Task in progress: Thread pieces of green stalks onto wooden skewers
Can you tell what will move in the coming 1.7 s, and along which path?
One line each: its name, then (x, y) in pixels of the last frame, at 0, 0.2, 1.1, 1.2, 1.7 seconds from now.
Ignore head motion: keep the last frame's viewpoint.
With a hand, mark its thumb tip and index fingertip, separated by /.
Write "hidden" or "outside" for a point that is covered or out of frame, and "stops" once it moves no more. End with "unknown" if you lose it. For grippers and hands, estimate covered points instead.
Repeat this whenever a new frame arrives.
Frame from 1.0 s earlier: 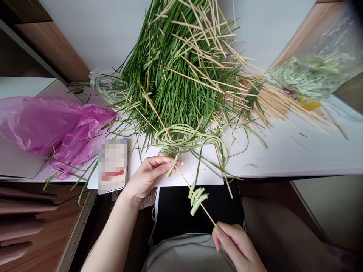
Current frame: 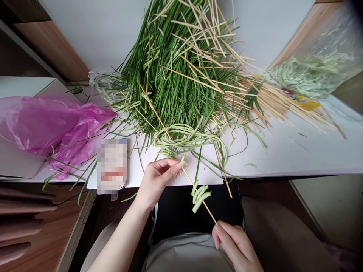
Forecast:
short green stalk piece: (181, 162) (184, 164) (194, 183) (194, 183) (189, 185)
left hand: (186, 164)/(184, 170) (191, 169)/(186, 174) (161, 157)/(164, 153) (161, 157)/(165, 154) (169, 158)/(168, 157)

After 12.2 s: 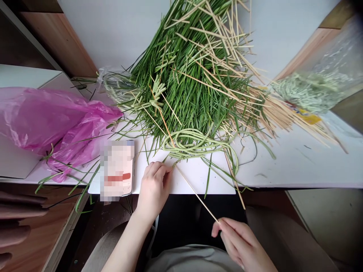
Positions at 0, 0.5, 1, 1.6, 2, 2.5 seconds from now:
bare wooden skewer: (197, 194) (191, 186) (204, 192) (203, 191) (203, 190) (198, 188)
right hand: (219, 217)/(212, 238) (209, 213)/(202, 204) (244, 232)/(227, 220) (242, 228)/(228, 220) (240, 219)/(224, 213) (226, 216)/(217, 211)

